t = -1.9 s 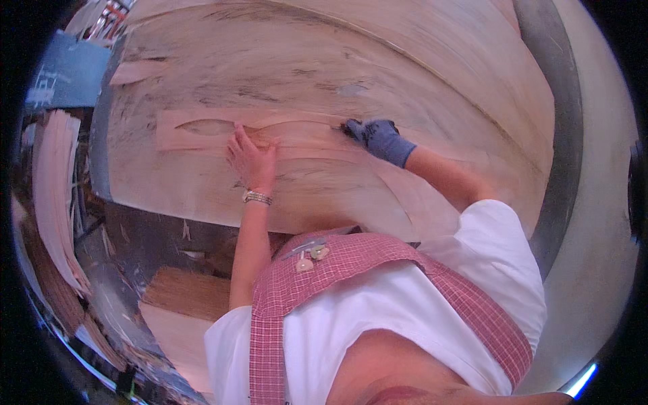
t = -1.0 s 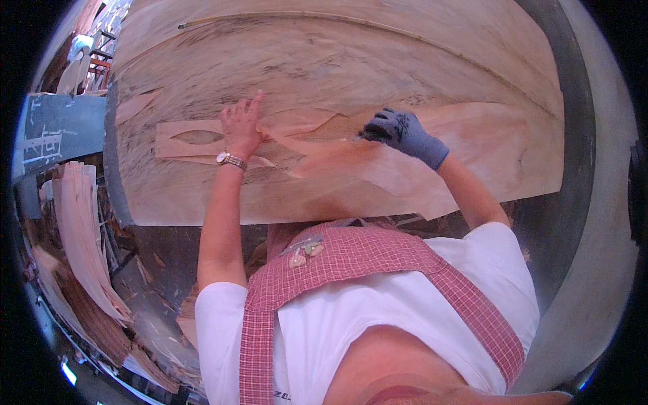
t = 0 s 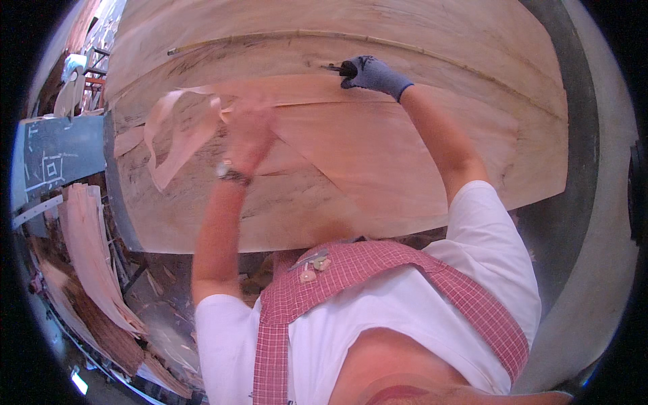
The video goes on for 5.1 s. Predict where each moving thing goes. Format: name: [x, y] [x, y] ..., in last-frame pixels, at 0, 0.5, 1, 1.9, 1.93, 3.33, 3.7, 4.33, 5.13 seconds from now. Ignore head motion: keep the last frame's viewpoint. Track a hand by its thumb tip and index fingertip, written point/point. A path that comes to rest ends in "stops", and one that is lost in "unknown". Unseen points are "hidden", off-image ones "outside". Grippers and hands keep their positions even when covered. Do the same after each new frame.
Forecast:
small dark utility knife: [340, 69] [265, 103] [366, 103] [390, 101] [395, 106] [426, 233] [390, 232] [307, 227] [110, 294]
long pinkish veneer sheet: [329, 122] [345, 122] [345, 122] [345, 122] [345, 122] [381, 217] [426, 277] [284, 237] [284, 237]
left hand: [268, 121]/[264, 94] [259, 111]/[249, 96] [289, 108]/[251, 98] [289, 111]/[246, 89] [290, 111]/[247, 87] [296, 272]/[286, 253] [254, 301]/[264, 288] unknown
right hand: [342, 83]/[346, 73] [279, 116]/[278, 105] [373, 103]/[368, 101] [396, 105]/[397, 100] [401, 109]/[402, 103] [427, 240]/[434, 235] [440, 294]/[443, 290] [304, 232]/[321, 226] unknown

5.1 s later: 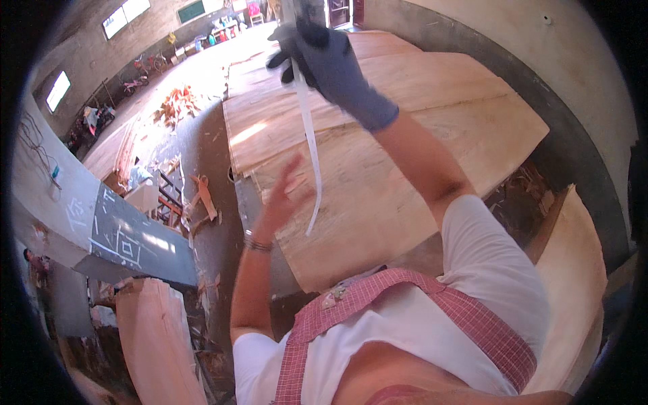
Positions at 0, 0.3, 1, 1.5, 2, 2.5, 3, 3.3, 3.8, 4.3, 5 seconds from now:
small dark utility knife: [363, 174] [295, 168] [207, 257] [232, 231] hidden hidden hidden [211, 181] [241, 248] [291, 205] [269, 212]
white paper tape strip: [307, 122] [276, 130] [255, 252] [216, 211] [210, 180] [206, 158] [204, 140] [207, 153] [216, 183] [231, 178] hidden
pointed triangular veneer patch: [292, 184] [292, 184] [292, 184] [292, 184] [292, 184] [292, 184] [292, 184] [292, 184] [292, 184] [292, 184] [259, 169]
left hand: [304, 177]/[302, 155] [281, 131]/[303, 123] [207, 253]/[208, 252] [197, 185]/[196, 185] [245, 172]/[244, 169] [245, 173]/[245, 172] [181, 120]/[180, 120] [213, 177]/[211, 174] [206, 126]/[209, 119] [255, 173]/[258, 177] [255, 167]/[253, 169]
right hand: [279, 37]/[274, 45] [289, 168]/[286, 164] [206, 264]/[204, 244] [231, 229]/[231, 228] [226, 214]/[235, 205] [246, 186]/[250, 188] [242, 191]/[250, 194] [212, 178]/[218, 175] [237, 243]/[243, 247] [283, 198]/[282, 204] [265, 211]/[275, 212]

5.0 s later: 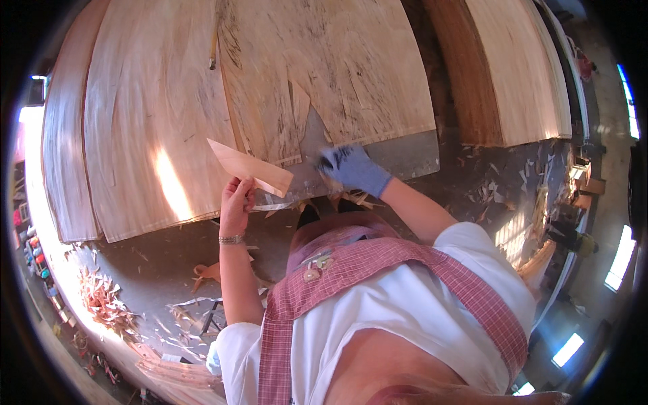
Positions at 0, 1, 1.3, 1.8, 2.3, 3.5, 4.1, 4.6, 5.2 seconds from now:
small dark utility knife: [324, 160] [335, 128] [336, 128] [334, 132] [339, 131] [324, 78] [314, 79] stops
pointed triangular veneer patch: [253, 169] [301, 123] [310, 123] [311, 126] hidden [315, 124] stops
left hand: [249, 177]/[249, 181] [289, 141]/[281, 143] [302, 133]/[294, 116] [298, 123]/[299, 102] [301, 112]/[302, 100] [301, 113]/[301, 99] [301, 114]/[301, 97] [299, 111]/[294, 88] [298, 113]/[290, 80]
right hand: [324, 165]/[323, 152] [318, 139]/[325, 142] [323, 137]/[332, 137] [323, 139]/[332, 136] [324, 134]/[327, 131] [316, 87]/[316, 90] [307, 85]/[316, 81] [305, 86]/[312, 82] [316, 89]/[320, 80]

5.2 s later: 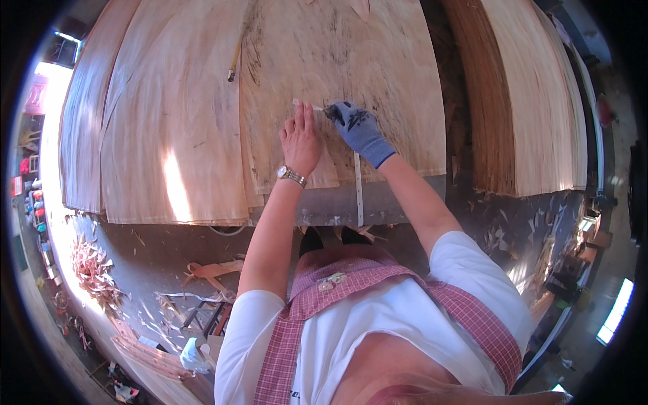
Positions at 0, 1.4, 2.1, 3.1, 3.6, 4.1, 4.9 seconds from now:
small dark utility knife: [331, 111] [360, 163] [312, 158] [369, 124] [383, 103] [378, 119] [372, 11]
white paper tape strip: [358, 182] [368, 204] [346, 203] [393, 174] [407, 141] [402, 139] [405, 40]
left hand: [310, 138]/[307, 104] [317, 171]/[321, 148] [302, 192]/[299, 169] [368, 151]/[362, 130] [362, 164]/[351, 149] [382, 166]/[368, 152] [377, 41]/[362, 30]
right hand: [331, 117]/[336, 109] [349, 170]/[347, 175] [309, 170]/[315, 171] [368, 133]/[371, 138] [392, 115]/[389, 119] [384, 120]/[378, 118] [372, 13]/[371, 13]

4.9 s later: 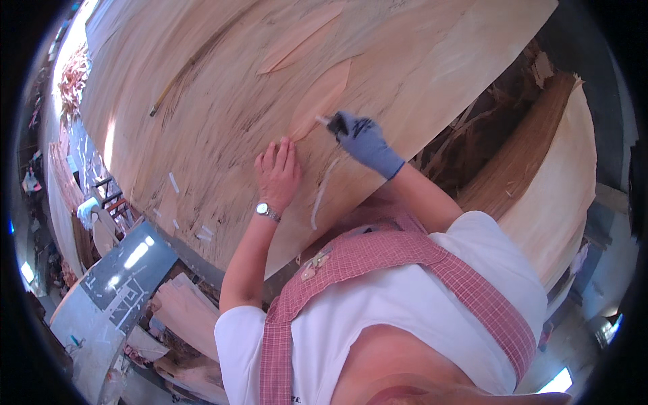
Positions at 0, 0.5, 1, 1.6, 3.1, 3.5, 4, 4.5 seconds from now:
small dark utility knife: [339, 124] [367, 63] [350, 93] [320, 80] [363, 119] [364, 113] [369, 106] [372, 114]
white paper tape strip: [324, 187] [367, 140] [369, 161] [369, 151] [361, 178] [360, 169] [359, 155] [349, 151]
left hand: [295, 163]/[292, 142] [345, 80]/[352, 61] [307, 115]/[311, 93] [303, 110]/[307, 87] [338, 142]/[336, 114] [325, 133]/[318, 108] [326, 131]/[317, 107] [331, 136]/[328, 113]
right hand: [332, 127]/[339, 123] [363, 66]/[370, 65] [341, 98]/[347, 101] [312, 87]/[319, 86] [349, 125]/[354, 130] [348, 122]/[350, 129] [353, 112]/[350, 122] [356, 122]/[357, 130]

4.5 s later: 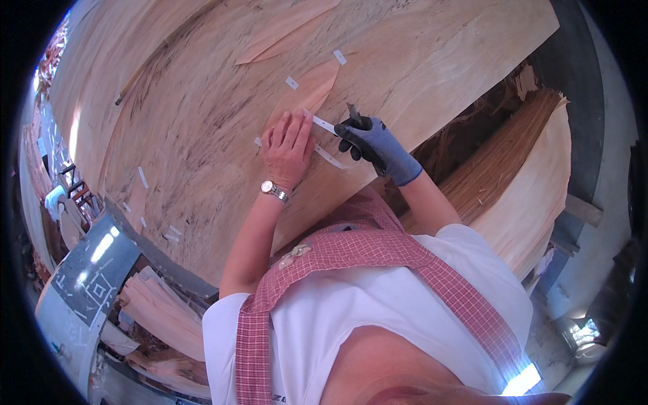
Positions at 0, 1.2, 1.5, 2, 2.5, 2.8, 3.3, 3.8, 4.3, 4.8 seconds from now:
small dark utility knife: [356, 119] [324, 165] [353, 142] [329, 115] [315, 70] [260, 43] [279, 58] [365, 0] outside [270, 136]
white paper tape strip: [328, 156] [298, 174] [323, 152] [299, 117] [351, 129] [292, 90] [290, 102] outside [300, 60] [255, 153]
left hand: [310, 138]/[310, 114] [299, 142]/[288, 132] [291, 136]/[276, 115] [272, 118]/[263, 112] [279, 119]/[283, 101] [231, 84]/[211, 62] [252, 86]/[249, 58] [263, 69]/[259, 37] [341, 23]/[344, 2] [235, 127]/[226, 114]
right hand: [339, 126]/[339, 135] [312, 181]/[314, 183] [340, 154]/[338, 159] [314, 125]/[313, 129] [313, 75]/[319, 72] [247, 56]/[254, 53] [265, 76]/[271, 79] [348, 4]/[347, 10] [363, 4]/outside [254, 153]/[261, 155]

